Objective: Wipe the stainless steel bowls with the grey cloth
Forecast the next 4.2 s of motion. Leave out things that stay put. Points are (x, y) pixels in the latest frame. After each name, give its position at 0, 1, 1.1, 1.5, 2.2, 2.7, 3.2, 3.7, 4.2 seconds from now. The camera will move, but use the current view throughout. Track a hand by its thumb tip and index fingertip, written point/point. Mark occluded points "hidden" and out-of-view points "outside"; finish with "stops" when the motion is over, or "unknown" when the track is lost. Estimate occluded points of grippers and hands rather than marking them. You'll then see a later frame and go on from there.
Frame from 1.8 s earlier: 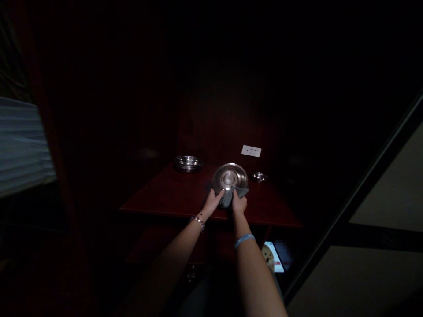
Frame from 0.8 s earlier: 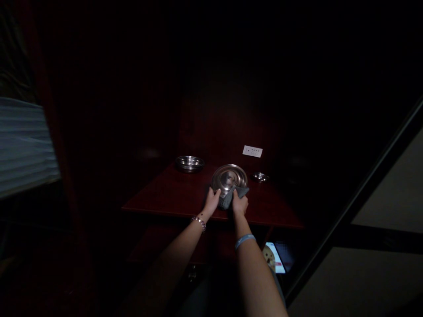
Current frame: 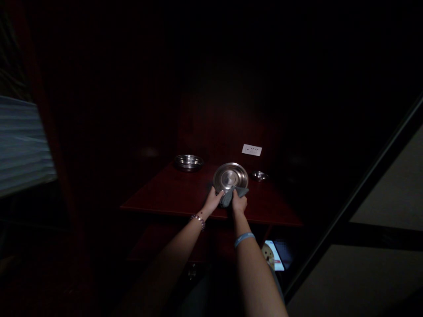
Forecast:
left hand: (224, 192)/(221, 184) (225, 192)/(221, 184) (222, 189)/(218, 183) (218, 185)/(215, 182) (225, 191)/(213, 181) (217, 185)/(214, 181) (227, 192)/(224, 186) stops

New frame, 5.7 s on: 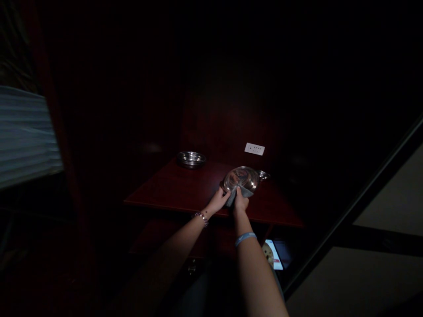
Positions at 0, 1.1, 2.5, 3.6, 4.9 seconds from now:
stainless steel bowl: (241, 180) (242, 180) (236, 182) (233, 185) (233, 179)

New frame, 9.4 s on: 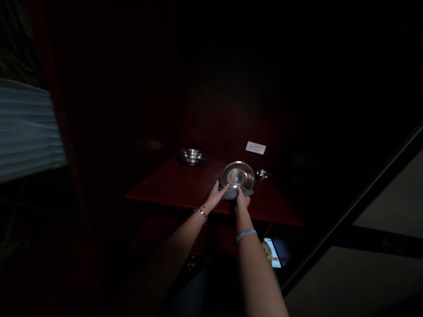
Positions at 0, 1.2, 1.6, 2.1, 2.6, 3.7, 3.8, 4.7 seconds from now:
left hand: (228, 185)/(226, 179) (226, 186)/(226, 181) (220, 179)/(219, 175) (222, 182)/(223, 179) (226, 187)/(224, 180) stops

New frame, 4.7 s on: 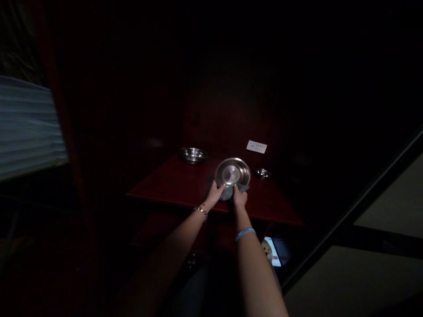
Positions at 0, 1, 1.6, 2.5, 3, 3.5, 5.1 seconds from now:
left hand: (227, 185)/(223, 177) (227, 182)/(223, 176) (219, 178)/(219, 179) (226, 186)/(224, 179) (226, 186)/(223, 179) (220, 179)/(219, 175) unknown

